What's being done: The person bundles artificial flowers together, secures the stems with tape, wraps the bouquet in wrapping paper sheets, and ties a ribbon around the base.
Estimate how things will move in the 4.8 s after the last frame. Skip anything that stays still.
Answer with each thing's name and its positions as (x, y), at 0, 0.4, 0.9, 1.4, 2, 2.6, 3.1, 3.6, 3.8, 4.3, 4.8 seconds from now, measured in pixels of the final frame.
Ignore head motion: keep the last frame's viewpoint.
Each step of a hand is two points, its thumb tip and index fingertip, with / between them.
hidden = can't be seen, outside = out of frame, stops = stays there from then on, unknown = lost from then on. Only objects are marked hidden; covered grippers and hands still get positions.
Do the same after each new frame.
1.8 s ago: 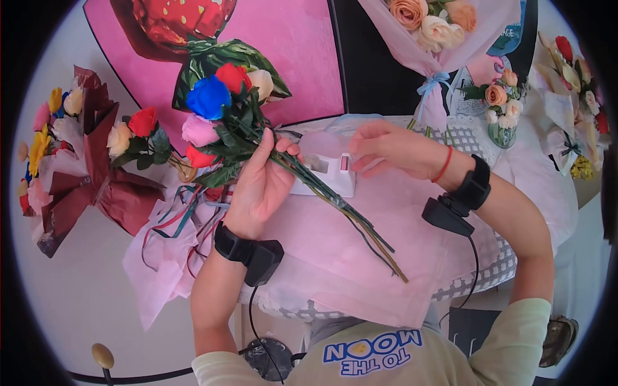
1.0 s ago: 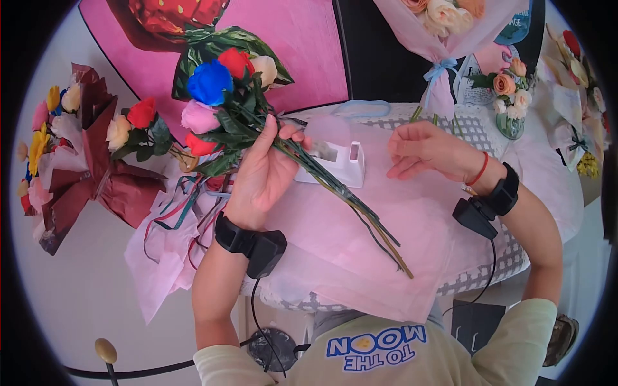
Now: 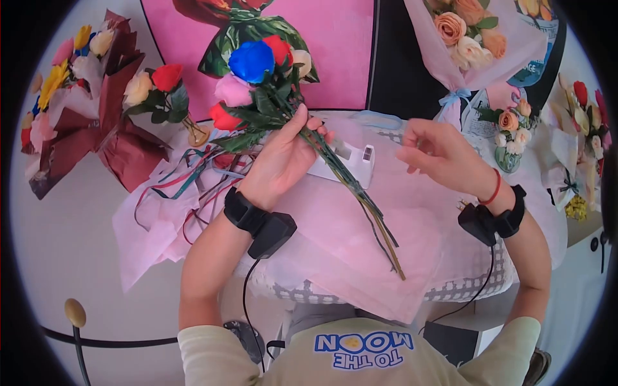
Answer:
bunch of multicolored artificial roses: (288, 114) (283, 112) (284, 114) (280, 108) (291, 106) (312, 104) (331, 72) (293, 46) (290, 47) (291, 43) (301, 46)
strip of clear tape: (398, 143) (328, 149) (323, 147) (328, 148) (345, 152) (371, 171) (397, 157) (373, 82) (366, 65) (377, 58) (390, 57)
left hand: (301, 106)/(307, 113) (300, 105)/(307, 114) (299, 104)/(312, 114) (297, 98)/(309, 107) (308, 93)/(319, 100) (328, 96)/(350, 109) (354, 66)/(378, 87) (315, 18)/(329, 33) (298, 20)/(316, 30) (298, 20)/(326, 29) (308, 17)/(337, 30)
right hand: (398, 153)/(411, 158) (335, 163)/(367, 148) (330, 157)/(355, 140) (330, 159)/(359, 146) (349, 150)/(363, 122) (388, 164)/(391, 160) (399, 152)/(383, 138) (479, 97)/(476, 90) (478, 189)/(472, 191) (413, 103)/(407, 88) (424, 118)/(416, 110)

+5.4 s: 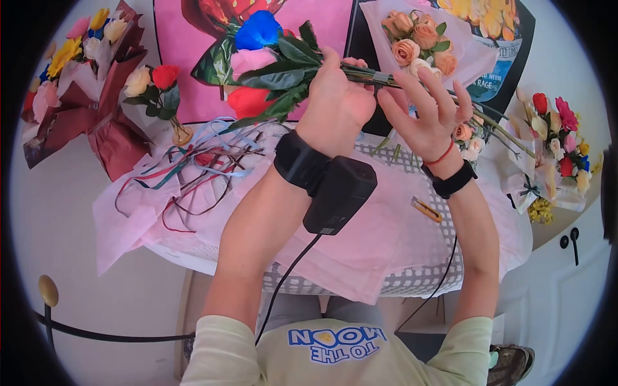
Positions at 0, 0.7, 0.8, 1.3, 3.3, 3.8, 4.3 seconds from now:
bunch of multicolored artificial roses: (314, 69) (319, 66) (322, 65) (323, 69) (360, 38) (472, 149) (523, 190)
left hand: (319, 46)/(343, 59) (329, 45)/(345, 58) (330, 45)/(346, 58) (329, 49)/(346, 61) (399, 73)/(398, 52) (438, 181)/(449, 165) (505, 209)/(515, 170)
right hand: (394, 95)/(387, 98) (393, 101)/(388, 104) (395, 100)/(389, 101) (392, 97)/(392, 95) (410, 116)/(406, 111) unknown

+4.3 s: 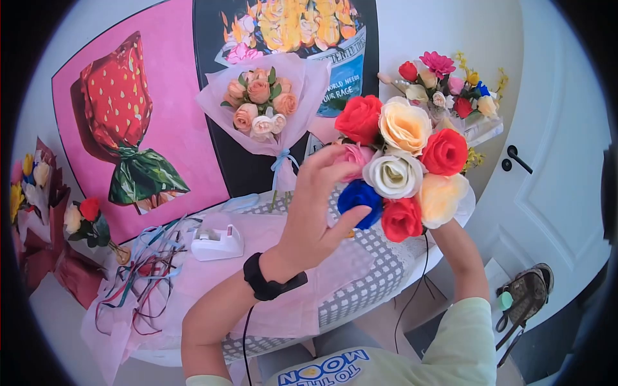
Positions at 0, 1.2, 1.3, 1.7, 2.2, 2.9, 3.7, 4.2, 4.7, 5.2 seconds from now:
bunch of multicolored artificial roses: (401, 169) (411, 192) (403, 198) (391, 204) (381, 190) (384, 160) (376, 190) (399, 157) (398, 159) (382, 170)
left hand: (364, 207)/(352, 170) (367, 201)/(366, 180) (370, 196)/(367, 165) (359, 176)/(355, 155) (335, 143)/(340, 147) (338, 170)/(345, 150) (365, 179)/(384, 169) (355, 194)/(369, 157) (340, 194)/(364, 148) (366, 214)/(359, 130)
right hand: (390, 165)/(386, 152) (402, 193)/(400, 180) (406, 185)/(404, 173) (427, 226)/(425, 215) (375, 167)/(371, 156) (379, 170)/(376, 159) (381, 185)/(377, 174) (378, 171)/(375, 162) (378, 171)/(375, 162) (369, 169)/(366, 159)

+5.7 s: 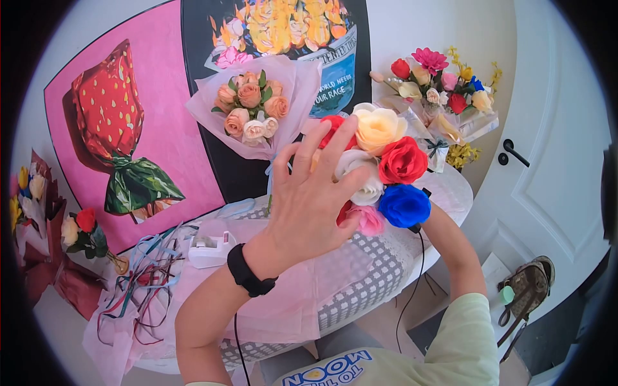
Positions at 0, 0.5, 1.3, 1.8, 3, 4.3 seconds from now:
bunch of multicolored artificial roses: (372, 174) (350, 187) (301, 218) (296, 220) (319, 196) (252, 215)
white tape dispenser: (211, 251) (211, 251) (211, 251) (211, 251) (214, 251) (122, 280)
left hand: (353, 212)/(363, 171) (341, 220)/(334, 177) (282, 236)/(281, 224) (283, 239)/(281, 229) (208, 258)/(207, 231) (130, 290)/(124, 268)

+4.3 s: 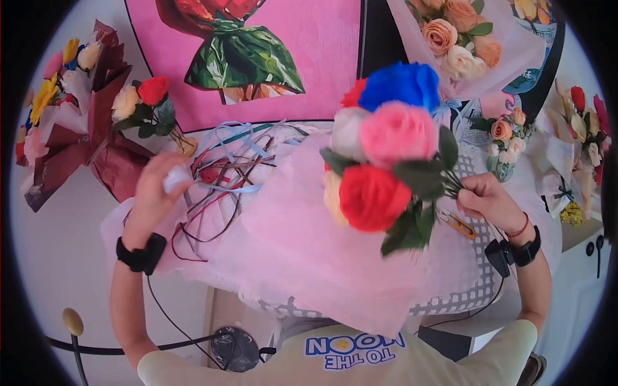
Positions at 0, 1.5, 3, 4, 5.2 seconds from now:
bunch of multicolored artificial roses: (401, 159) (445, 150) (470, 197) (379, 174) (379, 174)
white tape dispenser: (178, 179) hidden (164, 185) stops
translucent pink wrapping sheet: (314, 227) (305, 206) (197, 192) stops
pale pink wrapping sheet: (531, 212) (531, 212) (531, 212) (509, 222) (515, 237)
left hand: (186, 191)/(186, 162) (195, 174)/(191, 169) (413, 321)/(433, 295) (354, 330)/(379, 309) (354, 306)/(377, 274)
right hand: (456, 195)/(468, 214) (480, 202)/(480, 219) (492, 234)/(499, 238) (510, 238)/(519, 208) (548, 239)/(548, 229)

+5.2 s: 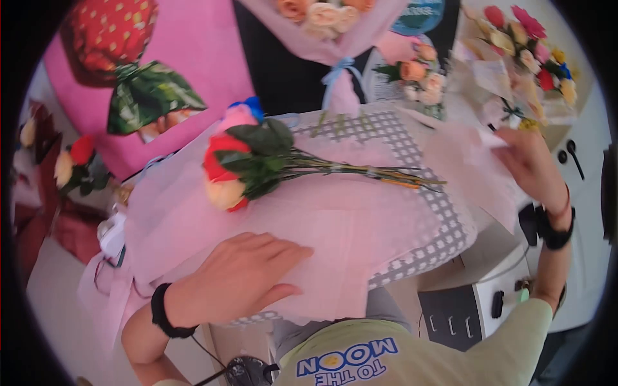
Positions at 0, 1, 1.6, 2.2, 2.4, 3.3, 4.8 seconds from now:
bunch of multicolored artificial roses: (275, 161) (275, 161) (269, 87) (187, 203) (190, 204) (197, 201) (182, 189)
pale pink wrapping sheet: (470, 172) (310, 244) (246, 243) (222, 233) (219, 232) (251, 223) (206, 221)
left hand: (296, 296)/(307, 257) (232, 268)/(239, 249) (180, 246)/(179, 223) (169, 242)/(163, 217) (170, 244)/(164, 219) (233, 288)/(234, 266) (258, 237)/(271, 232)
right hand: (503, 155)/(497, 145) (354, 168)/(349, 155) (341, 133)/(342, 134) (268, 200)/(266, 192) (268, 200)/(267, 191) (264, 154)/(267, 146) (272, 180)/(253, 169)

